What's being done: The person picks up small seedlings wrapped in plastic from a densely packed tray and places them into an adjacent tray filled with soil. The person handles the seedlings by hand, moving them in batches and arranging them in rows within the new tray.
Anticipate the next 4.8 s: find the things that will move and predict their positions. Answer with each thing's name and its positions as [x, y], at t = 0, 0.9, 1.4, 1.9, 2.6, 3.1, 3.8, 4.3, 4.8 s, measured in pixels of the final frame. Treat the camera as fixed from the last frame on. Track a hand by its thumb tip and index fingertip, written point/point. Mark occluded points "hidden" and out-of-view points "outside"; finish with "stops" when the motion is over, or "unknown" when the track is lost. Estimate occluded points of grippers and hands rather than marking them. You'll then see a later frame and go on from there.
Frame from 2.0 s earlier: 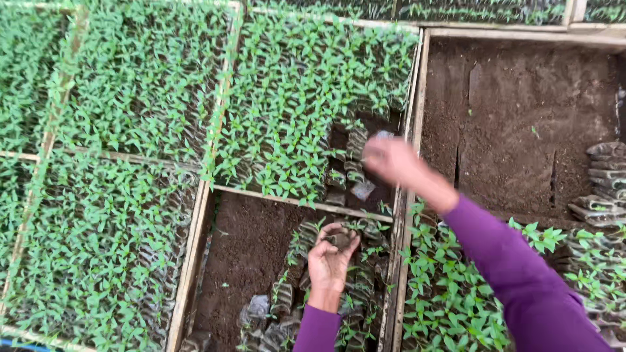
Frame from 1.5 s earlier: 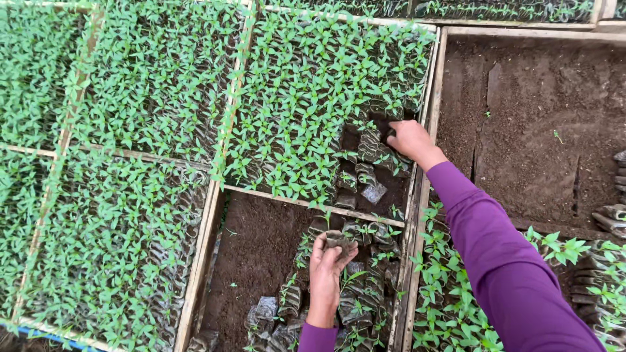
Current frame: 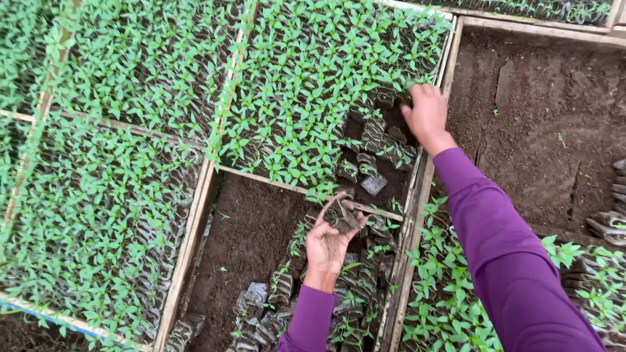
bunch of small plastic-wrapped seedlings: [341, 216] [342, 227] [337, 225] [351, 223] [346, 226] [330, 234] [333, 242] [336, 282] [341, 351]
left hand: [337, 232]/[343, 194] [324, 246]/[345, 200] [321, 247]/[339, 201] [335, 245]/[352, 195] [329, 250]/[349, 205] [310, 256]/[336, 219] [316, 264]/[340, 223] [319, 302]/[334, 262] outside/[340, 325]
right hand: [403, 109]/[409, 94] [403, 124]/[404, 114] [416, 108]/[423, 100] [410, 170]/[411, 152] [380, 202]/[372, 187] [387, 107]/[395, 90] [392, 123]/[398, 113] [381, 263]/[377, 252] outside/[380, 311]

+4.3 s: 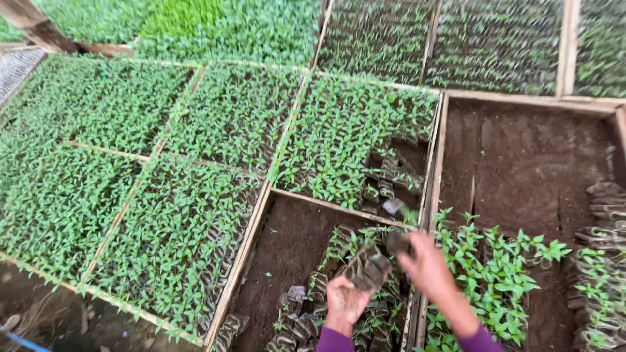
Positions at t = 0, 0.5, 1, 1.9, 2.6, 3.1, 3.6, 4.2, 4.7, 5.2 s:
bunch of small plastic-wrapped seedlings: [368, 267] [374, 320] outside outside outside outside outside outside outside outside
left hand: [355, 279]/[365, 255] [348, 342]/[372, 299] outside/[350, 333] outside/[346, 343] outside/[348, 337] outside/[345, 335] outside/[350, 342] outside/[348, 342] outside/[346, 332] outside/[329, 340]
right hand: [403, 255]/[399, 245] [396, 321]/[404, 285] outside/[376, 319] outside/[366, 332] outside/[363, 326] outside/[363, 327] outside/[369, 324] outside/[368, 324] outside/[375, 323] outside/[350, 321]

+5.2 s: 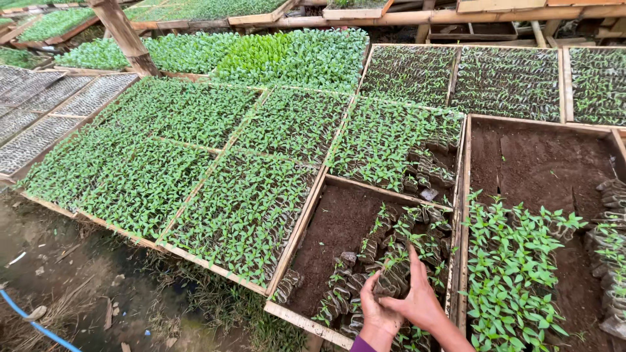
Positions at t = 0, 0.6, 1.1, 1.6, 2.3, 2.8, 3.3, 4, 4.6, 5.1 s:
bunch of small plastic-wrapped seedlings: [393, 279] [402, 289] [400, 291] [399, 287] [399, 288] [399, 287] [400, 287] [413, 294] [603, 295] hidden
left hand: [378, 273]/[391, 266] [391, 283]/[396, 268] [392, 287]/[395, 272] [390, 286]/[395, 273] [391, 287]/[396, 274] [391, 284]/[396, 274] [389, 284]/[395, 272] [399, 288]/[404, 279] [406, 300]/[409, 296] [375, 318]/[379, 314]
right hand: [381, 302]/[412, 243] [390, 310]/[416, 250] [388, 309]/[409, 246] [387, 311]/[408, 250] [387, 308]/[408, 248] [388, 310]/[408, 249] [392, 309]/[408, 247] [404, 313]/[423, 254] [590, 312]/[625, 261] [556, 285]/[549, 242]

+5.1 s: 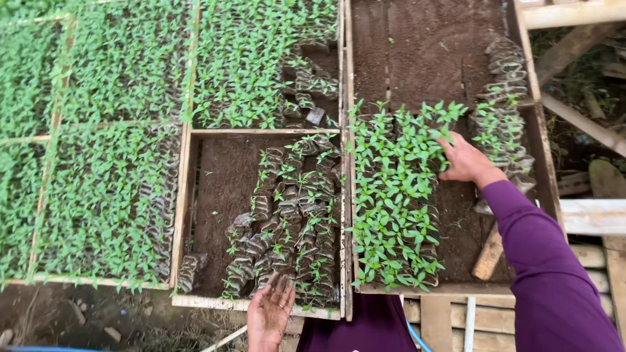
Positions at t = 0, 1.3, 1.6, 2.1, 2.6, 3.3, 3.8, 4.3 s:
single plastic-wrapped seedling: hidden [461, 134] [461, 134] [465, 129] [454, 131] [377, 141] hidden hidden
left hand: [268, 286]/[276, 274] [257, 277]/[267, 265] [262, 260]/[274, 249] [275, 251]/[284, 242] [269, 254]/[278, 244] [265, 259]/[274, 247] [262, 250]/[270, 240] [263, 248]/[271, 238]
right hand: [440, 179]/[435, 136] [462, 198]/[473, 188] [466, 146]/[472, 145] [461, 136]/[461, 137] [450, 133]/[461, 125] [380, 138]/[382, 135] [294, 111]/[292, 103] [291, 103]/[294, 101]

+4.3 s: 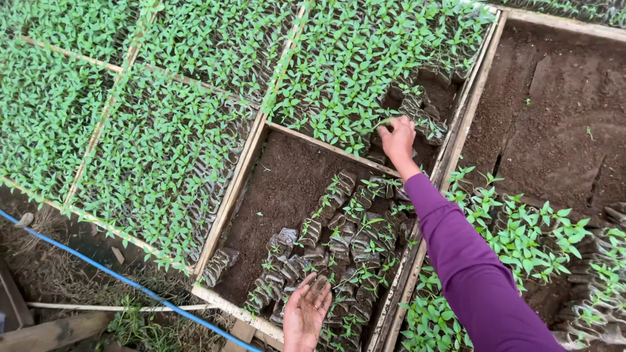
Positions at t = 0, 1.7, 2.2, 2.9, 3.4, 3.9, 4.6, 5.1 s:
bunch of leafy plastic-wrapped seedlings: hidden hidden [331, 229] [324, 240] [345, 233] [337, 207] [336, 241] [335, 241]
left hand: [304, 287]/[314, 274] [224, 325]/[205, 318] [329, 237]/[328, 216] [322, 248]/[321, 232] [341, 239]/[340, 226] [337, 223]/[334, 197] [328, 253]/[337, 221] [326, 252]/[336, 221]
right hand: [380, 126]/[383, 125] [374, 141]/[374, 139] [346, 208]/[341, 200] [367, 151]/[369, 145] [362, 153]/[366, 154] [356, 218]/[354, 215] [367, 147]/[367, 137] [368, 145]/[364, 140]

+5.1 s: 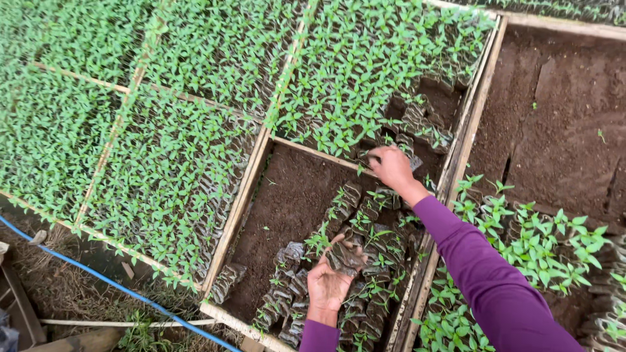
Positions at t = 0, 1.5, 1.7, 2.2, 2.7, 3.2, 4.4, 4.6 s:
bunch of leafy plastic-wrapped seedlings: [344, 257] [388, 261] [410, 288] outside [538, 319] [538, 314] [547, 315] [547, 315]
left hand: [335, 268]/[344, 236] [376, 287]/[379, 242] [391, 307]/[396, 263] outside/[481, 339] outside/[396, 319] [384, 347]/[390, 324] [350, 332]/[356, 313] [341, 328]/[347, 310]
right hand: [374, 156]/[370, 152] [393, 272]/[403, 242] [409, 326]/[439, 268] outside/[528, 330] [528, 349]/[556, 302] [533, 342]/[568, 301] outside outside

